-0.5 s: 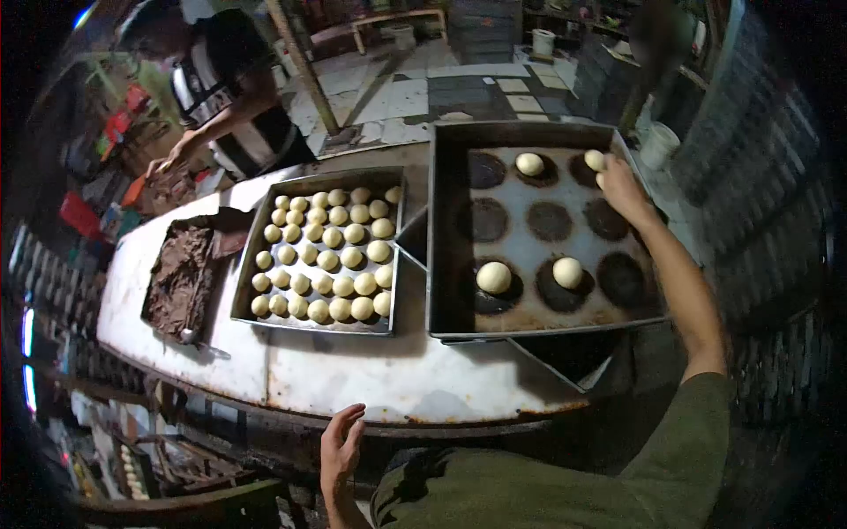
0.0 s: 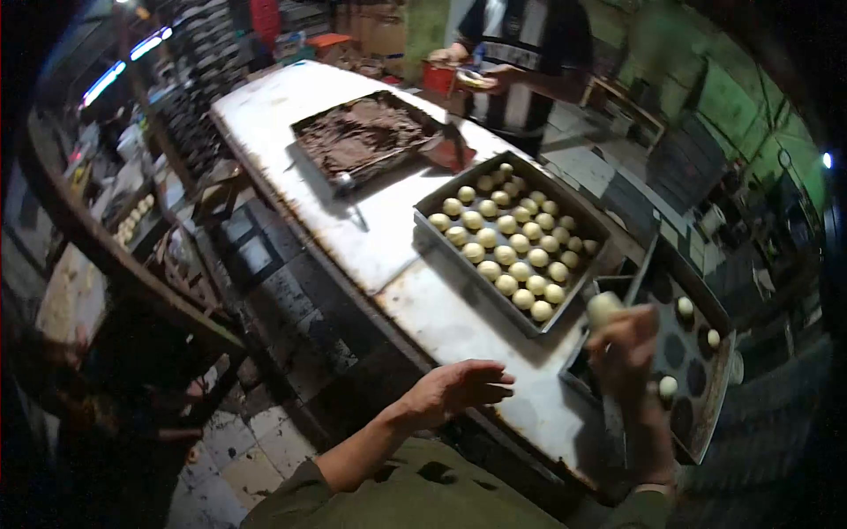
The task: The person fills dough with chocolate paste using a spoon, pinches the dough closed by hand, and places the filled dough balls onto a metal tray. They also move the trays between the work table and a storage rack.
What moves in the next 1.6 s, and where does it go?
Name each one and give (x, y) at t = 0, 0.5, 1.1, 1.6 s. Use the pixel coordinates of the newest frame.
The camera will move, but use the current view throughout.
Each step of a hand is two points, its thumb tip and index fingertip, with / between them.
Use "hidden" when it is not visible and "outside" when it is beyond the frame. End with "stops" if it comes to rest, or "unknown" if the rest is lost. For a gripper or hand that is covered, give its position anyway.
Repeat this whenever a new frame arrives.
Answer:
pale dough piece: (603, 309) (407, 272) (296, 249) (296, 179)
left hand: (459, 363)/(496, 361) (253, 355)/(269, 334) (305, 256)/(307, 245) (291, 176)/(306, 177)
right hand: (595, 334)/(600, 335) (235, 304)/(241, 298) (313, 217)/(312, 203) (352, 134)/(341, 130)

